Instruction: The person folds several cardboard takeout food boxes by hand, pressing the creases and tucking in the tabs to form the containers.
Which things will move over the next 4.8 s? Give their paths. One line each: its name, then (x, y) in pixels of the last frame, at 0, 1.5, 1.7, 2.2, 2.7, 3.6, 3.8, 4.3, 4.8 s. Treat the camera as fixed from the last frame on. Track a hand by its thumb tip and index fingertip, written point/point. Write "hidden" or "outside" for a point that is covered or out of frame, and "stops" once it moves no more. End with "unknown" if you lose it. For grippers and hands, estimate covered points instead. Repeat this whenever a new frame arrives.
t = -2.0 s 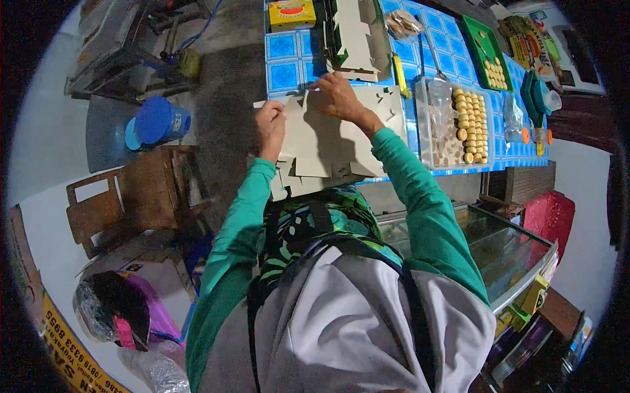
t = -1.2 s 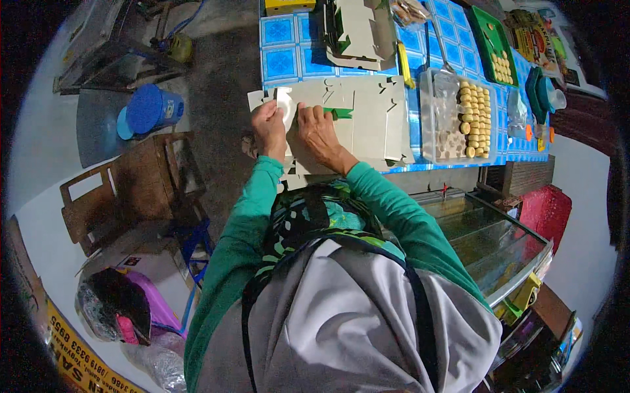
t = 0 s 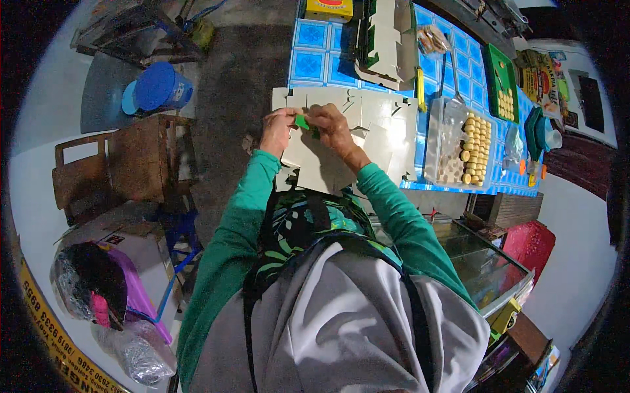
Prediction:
green and yellow cardboard box blank: (323, 155) (339, 148) (340, 154) (341, 153) (342, 151) (337, 154) (337, 152) (342, 149) (335, 146)
left hand: (298, 116)/(302, 110) (340, 154)/(350, 119) (340, 155)/(354, 127) (340, 157)/(350, 134) (342, 158)/(365, 148) (347, 148)/(364, 130) (345, 148)/(364, 130) (344, 147)/(367, 134) (344, 151)/(364, 143)
right hand: (315, 126)/(309, 118) (370, 138)/(369, 124) (363, 154)/(365, 147) (355, 158)/(363, 140) (393, 138)/(389, 122) (375, 165)/(386, 148) (380, 164)/(387, 149) (391, 173)/(396, 161) (377, 182)/(379, 182)

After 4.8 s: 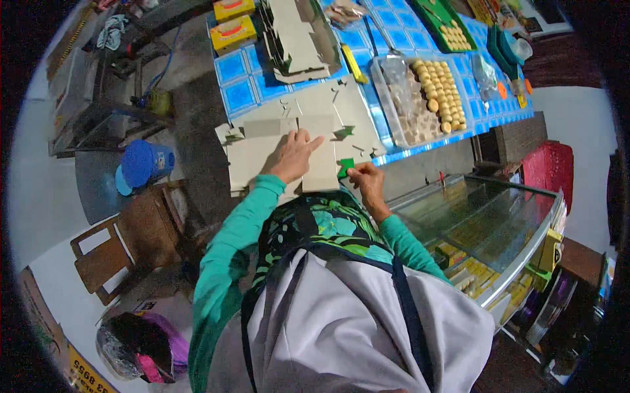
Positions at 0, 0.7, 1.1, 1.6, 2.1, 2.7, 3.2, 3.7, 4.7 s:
green and yellow cardboard box blank: (295, 154) (261, 74) (299, 21) (294, 24) (229, 93) (220, 97) (286, 10) (299, 29) (296, 42)
left hand: (305, 155)/(320, 140) (256, 172)/(246, 159) (251, 174)/(246, 164) (253, 186)/(250, 180) (207, 100)/(227, 89) (232, 108)/(233, 104) (226, 117)/(249, 106) (254, 153)/(261, 148) unknown
right hand: (350, 171)/(353, 170) (361, 100)/(358, 87) (316, 53)/(311, 54) (331, 43)/(336, 48) (302, 119)/(309, 118) (295, 127)/(285, 110) (323, 45)/(324, 33) (328, 51)/(330, 44) (350, 131)/(359, 122)

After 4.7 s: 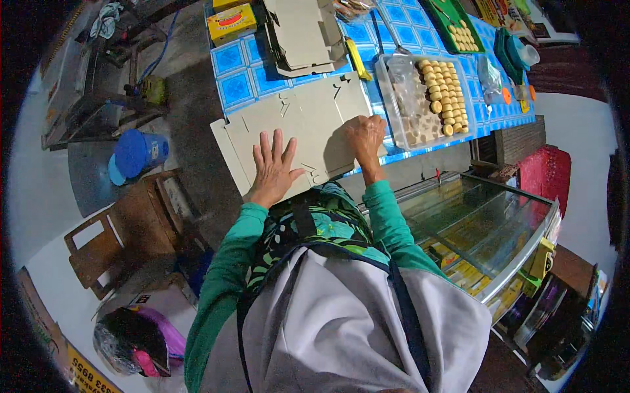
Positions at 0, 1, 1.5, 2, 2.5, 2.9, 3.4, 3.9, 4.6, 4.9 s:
green and yellow cardboard box blank: (305, 133) (301, 134) (296, 135) (301, 133) (300, 134) (296, 134) (297, 135) (294, 138) (306, 142) (307, 149)
right hand: (352, 130)/(361, 120) (355, 129)/(369, 122) (335, 137)/(345, 107) (343, 133)/(366, 118) (356, 131)/(368, 116) (313, 129)/(343, 105) (331, 154)/(350, 146) (364, 130)/(367, 143) (330, 173)/(324, 165) (316, 87)/(308, 78)

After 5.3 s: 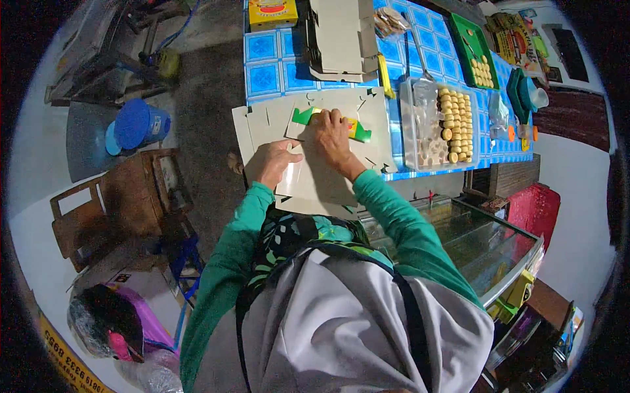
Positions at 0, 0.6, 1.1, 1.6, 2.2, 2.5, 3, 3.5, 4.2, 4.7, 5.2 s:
green and yellow cardboard box blank: (320, 157) (324, 158) (320, 156) (320, 170) (320, 169) (321, 169) (332, 143) (329, 136) (311, 135) stops
left hand: (301, 158)/(300, 146) (302, 156)/(300, 144) (295, 160)/(297, 150) (293, 144)/(299, 144) (298, 148)/(299, 144) (298, 144)/(297, 143) (301, 153)/(304, 144) (293, 147)/(304, 146) (294, 139)/(291, 138) (286, 128)/(286, 131) (272, 136)/(278, 137)
right hand: (319, 132)/(322, 119) (348, 130)/(351, 119) (347, 142)/(345, 126) (320, 192)/(318, 174) (328, 191)/(332, 169) (306, 189)/(301, 165) (363, 93)/(364, 80) (334, 189)/(325, 169) (327, 133)/(334, 144) (325, 143)/(330, 144) (326, 150)/(321, 139)

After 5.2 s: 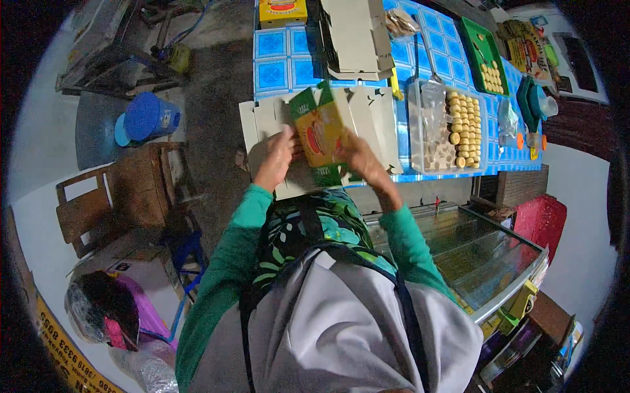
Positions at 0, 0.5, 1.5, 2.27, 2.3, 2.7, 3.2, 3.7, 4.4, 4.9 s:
green and yellow cardboard box blank: (320, 133) (313, 144) (320, 153) (314, 149) (312, 147) (316, 149) (313, 158) (308, 150) (312, 153) (314, 151)
left hand: (282, 131)/(288, 133) (268, 137)/(278, 135) (281, 127)/(279, 123) (285, 119)/(282, 117) (285, 118)/(283, 116) (288, 118)/(288, 120) (287, 132)/(291, 126) (278, 120)/(282, 113) (281, 118)/(281, 115) (270, 154)/(270, 147)
right hand: (334, 147)/(330, 136) (324, 111)/(315, 95) (322, 155)/(319, 135) (306, 120)/(298, 109) (304, 120)/(296, 109) (303, 146)/(304, 134) (295, 119)/(294, 99) (296, 109)/(298, 103) (292, 120)/(293, 117) (282, 177)/(272, 163)

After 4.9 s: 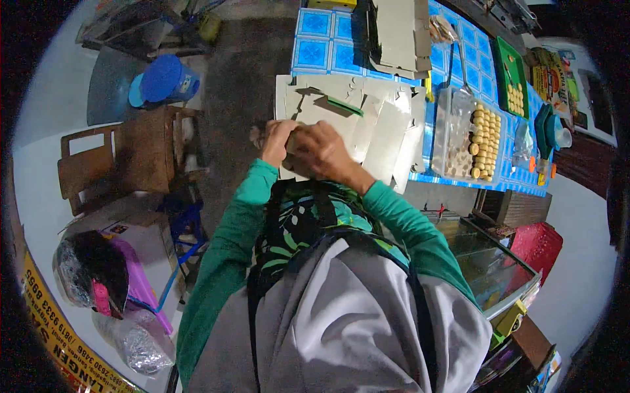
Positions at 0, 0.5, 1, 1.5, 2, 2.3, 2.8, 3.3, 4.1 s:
green and yellow cardboard box blank: (340, 136) (340, 132) (336, 137) (349, 136) (347, 138) (350, 139) (345, 126) (345, 115) (345, 111)
left hand: (293, 132)/(293, 125) (288, 121)/(294, 118) (292, 119)/(297, 119) (290, 114)/(292, 116) (309, 128)/(297, 138) (310, 126)/(301, 136) (300, 108)/(303, 109) (328, 133)/(326, 133) (330, 139)/(327, 136)
right hand: (306, 155)/(299, 140) (300, 140)/(299, 125) (302, 128)/(313, 113) (308, 159)/(310, 140) (314, 127)/(319, 114) (310, 116)/(316, 90) (334, 160)/(335, 143) (334, 134)/(341, 125) (343, 152)/(344, 146)

